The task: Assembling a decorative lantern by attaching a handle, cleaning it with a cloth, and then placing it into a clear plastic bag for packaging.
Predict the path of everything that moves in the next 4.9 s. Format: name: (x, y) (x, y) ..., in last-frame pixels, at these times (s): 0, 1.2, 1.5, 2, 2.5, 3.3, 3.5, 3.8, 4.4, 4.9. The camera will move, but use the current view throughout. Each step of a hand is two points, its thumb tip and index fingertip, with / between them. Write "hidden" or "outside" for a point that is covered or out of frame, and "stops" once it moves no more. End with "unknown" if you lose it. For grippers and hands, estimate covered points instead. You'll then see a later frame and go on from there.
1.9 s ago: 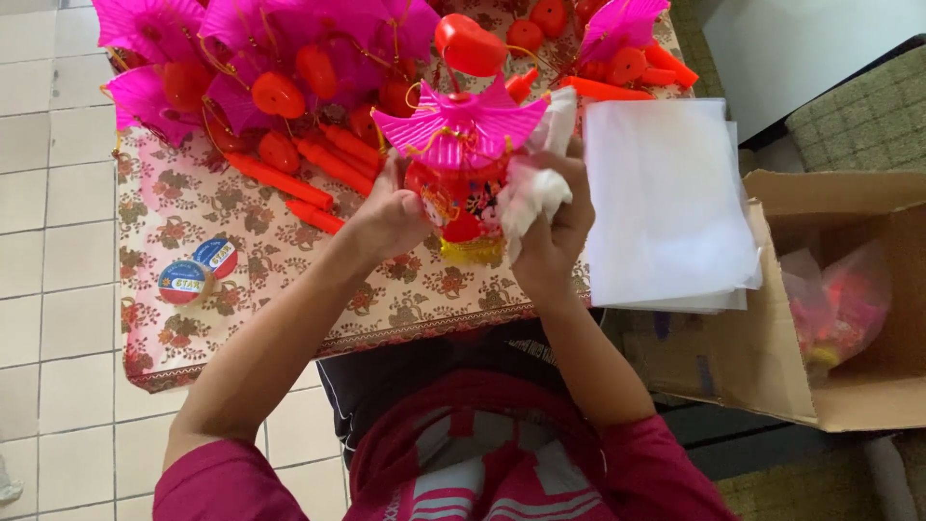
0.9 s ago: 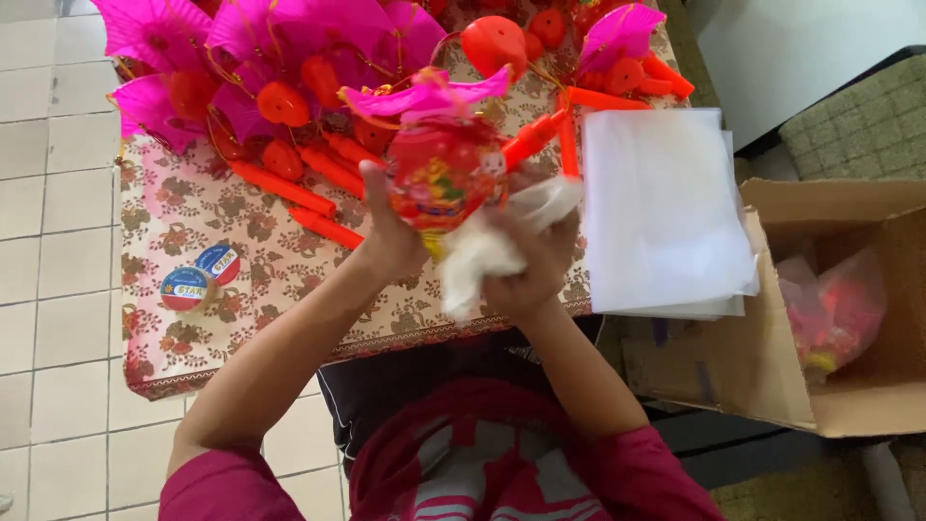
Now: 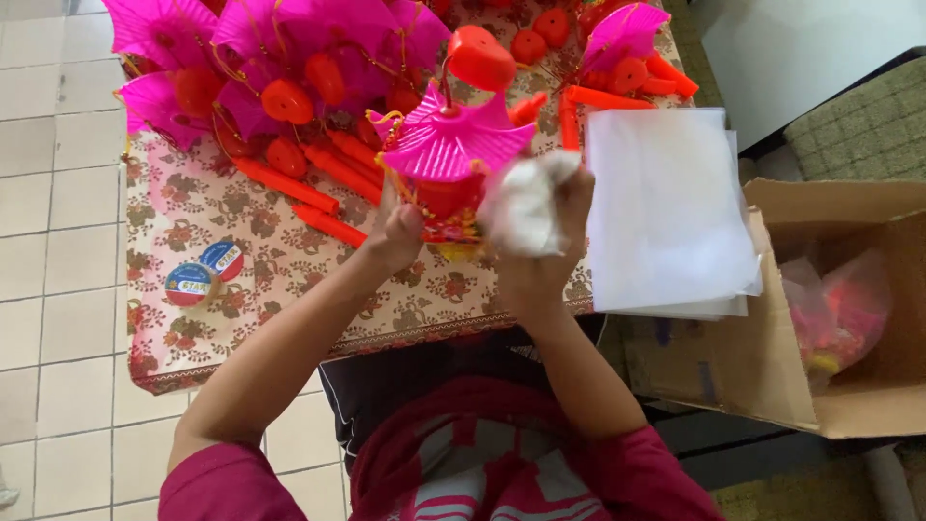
red lantern with pink roof and handle: (450, 169) (445, 181) (464, 193) (478, 201) (530, 236) (545, 274) (539, 261) (533, 293) stops
white cloth: (524, 205) (475, 267) (552, 236) (614, 208) (597, 256) (618, 284) (601, 304) (623, 323) (589, 335) (620, 325)
left hand: (437, 215)/(457, 149) (446, 250)/(467, 189) (479, 255)/(440, 135) (505, 245)/(441, 148) (541, 283)/(517, 181) (545, 256)/(522, 216) (548, 274)/(514, 217) (538, 259)/(530, 232) (512, 331)/(533, 239) (532, 313)/(532, 232)
right hand: (499, 210)/(524, 156) (464, 242)/(495, 231) (534, 217)/(545, 210) (591, 218)/(627, 213) (588, 291)/(587, 270) (589, 307)/(610, 292) (590, 319)/(602, 332) (635, 330)/(652, 320) (610, 332)/(599, 329) (629, 311)/(625, 307)

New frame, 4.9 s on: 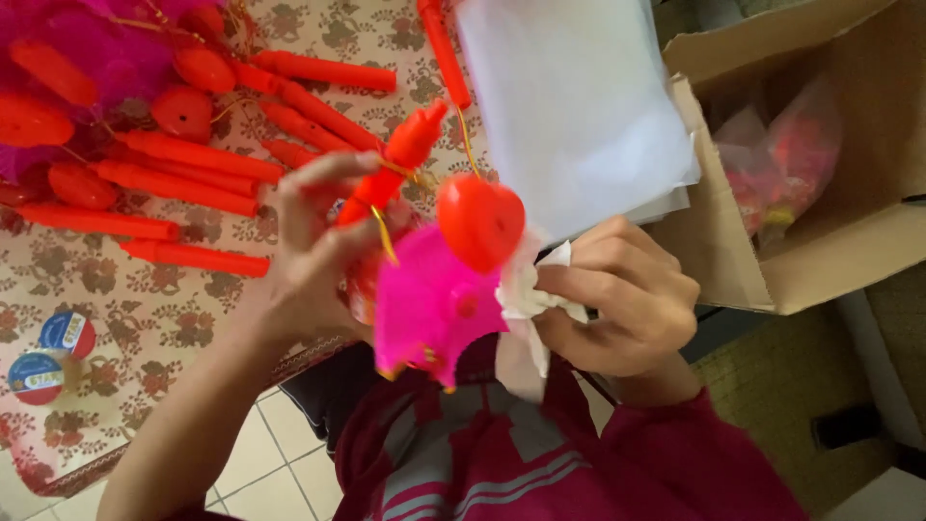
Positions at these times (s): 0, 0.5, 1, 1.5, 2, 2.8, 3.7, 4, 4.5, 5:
red lantern with pink roof and handle: (420, 292) (439, 301) (436, 264) (436, 247) (422, 229) (413, 220) (404, 250) (395, 235) (396, 258) (407, 279)
white cloth: (527, 304) (547, 328) (565, 224) (484, 274) (474, 281) (489, 252) (464, 278) (467, 273) (485, 331) (510, 331)
left hand: (429, 309)/(396, 214) (434, 348)/(415, 259) (456, 289)/(412, 215) (442, 255)/(401, 209) (446, 273)/(380, 202) (457, 260)/(373, 198) (440, 298)/(358, 204) (438, 294)/(351, 191) (427, 312)/(377, 205) (425, 311)/(393, 225)
right hand: (536, 281)/(527, 281) (500, 280)/(536, 286) (553, 190)/(557, 187) (470, 278)/(478, 263) (466, 275)/(478, 257) (494, 248)/(513, 230) (475, 251)/(479, 250) (479, 260)/(476, 266) (487, 212)/(483, 212) (462, 223)/(490, 228)

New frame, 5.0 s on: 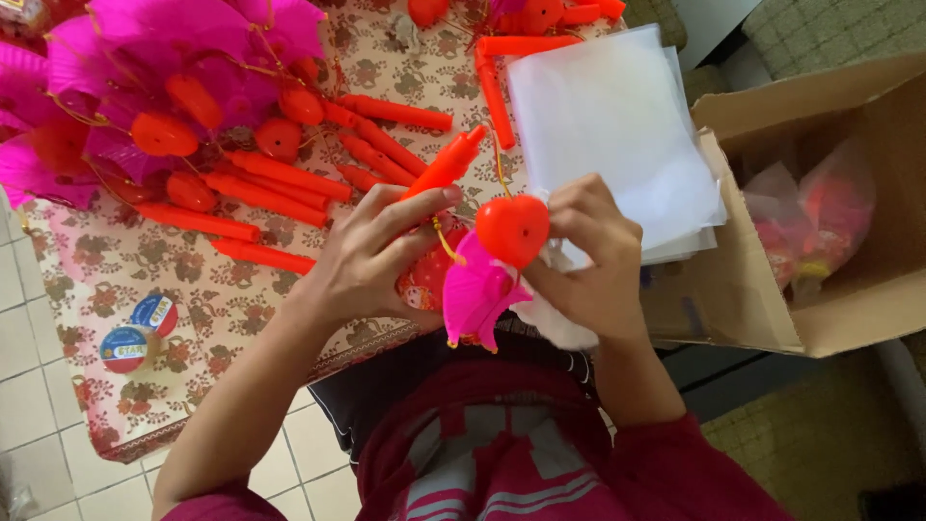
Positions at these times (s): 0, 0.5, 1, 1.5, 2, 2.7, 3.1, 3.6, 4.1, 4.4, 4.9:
red lantern with pink roof and handle: (454, 281) (421, 224) (405, 229) (292, 147) (317, 156) (354, 161) (368, 155) (351, 163) (377, 179) (381, 172) (376, 167)
white cloth: (550, 307) hidden (414, 275) (300, 152) (403, 166) (378, 214) stops
clear plastic bag: (615, 142) (615, 142) (615, 142) (615, 142) (615, 142) (578, 139) (601, 151) (606, 156) (578, 93) (704, 57) (632, 145)
left hand: (467, 312)/(447, 233) (439, 282)/(395, 181) (429, 283)/(381, 175) (268, 217)/(253, 148) (264, 173)/(329, 123) (313, 193)/(345, 199) (324, 198)/(347, 230) (321, 194)/(346, 186) (338, 214)/(376, 141) (346, 206)/(380, 154) (346, 192)/(383, 160)
right hand: (506, 235)/(530, 241) (520, 222)/(528, 223) (489, 233)/(479, 233) (553, 114)/(559, 91) (531, 176)/(547, 155) (505, 212)/(494, 162) (551, 193)/(567, 170) (570, 172)/(568, 164) (648, 13)/(651, 13) outside (675, 93)/(678, 94)

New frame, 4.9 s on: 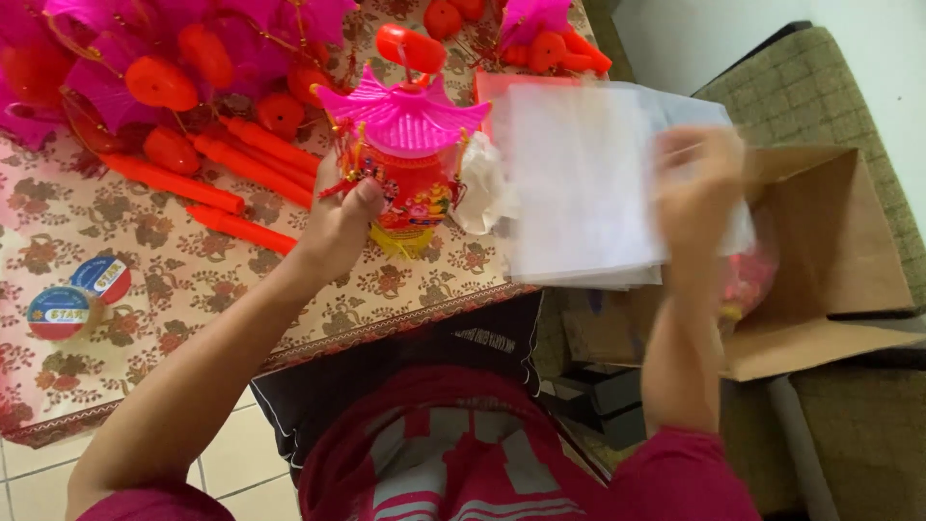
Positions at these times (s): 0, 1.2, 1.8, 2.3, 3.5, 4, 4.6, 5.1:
red lantern with pink roof and handle: (405, 159) (395, 172) (401, 162) (400, 159) (445, 201) (479, 231) (471, 266) (463, 234)
clear plastic bag: (622, 181) (684, 175) (592, 172) (602, 166) (592, 190) (630, 191) (603, 176) (590, 186)
left hand: (380, 176)/(407, 155) (362, 200)/(388, 173) (375, 177)/(403, 142) (394, 178)/(401, 132) (462, 261)/(461, 210) (489, 298)/(468, 194) (465, 322)/(448, 242) (468, 305)/(441, 216)
right hand: (661, 143)/(663, 144) outside/(925, 139) (623, 161)/(649, 136) (469, 223)/(482, 222) (524, 173)/(523, 157) (564, 149)/(545, 97) (537, 161)/(503, 111) (521, 174)/(502, 145)

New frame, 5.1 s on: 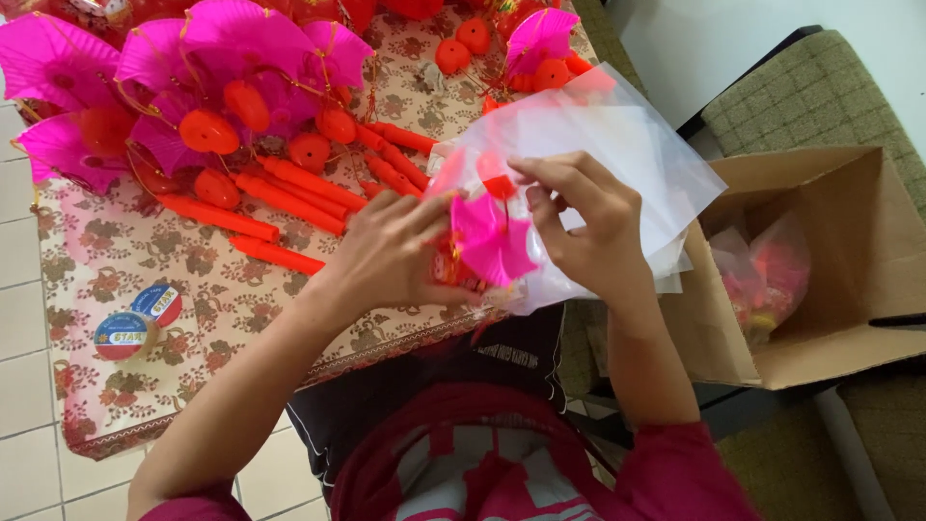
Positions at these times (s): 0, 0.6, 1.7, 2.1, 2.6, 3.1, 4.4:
red lantern with pink roof and handle: (477, 246) (496, 258) (505, 233) (524, 208) (532, 270) (491, 276) (503, 267)
clear plastic bag: (579, 188) (561, 248) (504, 204) (558, 175) (555, 186) (523, 196) (522, 236)
left hand: (485, 313)/(457, 230) (464, 245)/(464, 195) (449, 233)/(447, 233) (427, 213)/(405, 121) (397, 186)/(397, 182) (370, 167)/(336, 135) (384, 226)/(366, 178)
right hand: (528, 187)/(508, 160) (523, 194)/(500, 195) (536, 136)/(540, 151) (678, 154)/(654, 162) (740, 200)/(707, 205) (661, 214)/(661, 192) (659, 247)/(683, 233)

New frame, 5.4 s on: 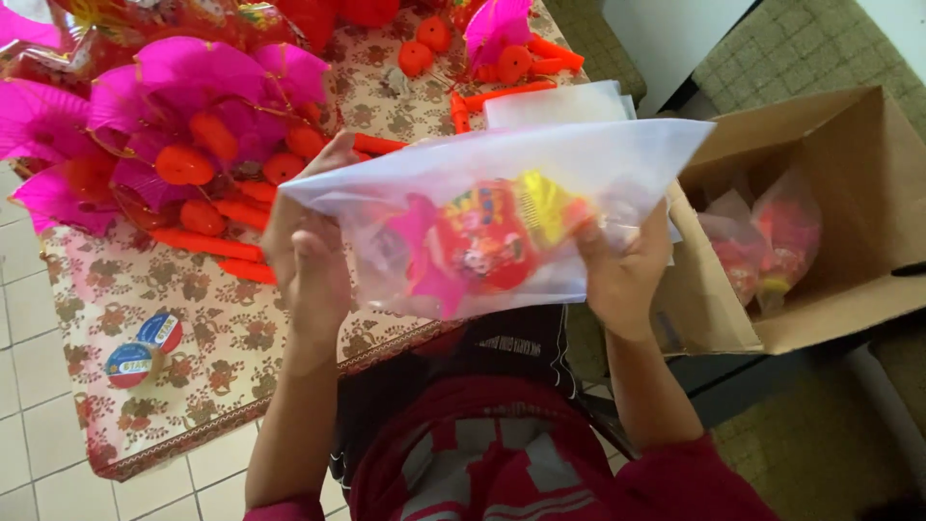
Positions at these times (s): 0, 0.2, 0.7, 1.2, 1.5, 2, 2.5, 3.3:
red lantern with pink roof and handle: (480, 239) (497, 242) (526, 240) (526, 226) (530, 205) (488, 231) (512, 237) (503, 227)
clear plastic bag: (492, 210) (506, 211) (518, 224) (503, 223) (501, 208) (494, 212) (506, 219) (502, 215)
left hand: (319, 231)/(341, 158) (348, 214)/(353, 160) (390, 216)/(362, 175) (367, 230)/(375, 225) (380, 225)/(362, 196) (374, 225)/(366, 214) (369, 225)/(368, 222) (366, 216)/(361, 209)
right hand: (579, 215)/(615, 170) (603, 211)/(627, 154) (641, 210)/(639, 181) (628, 190)/(626, 171) (617, 189)/(610, 169) (610, 211)/(612, 194) (631, 201)/(628, 184) (621, 197)/(622, 177)

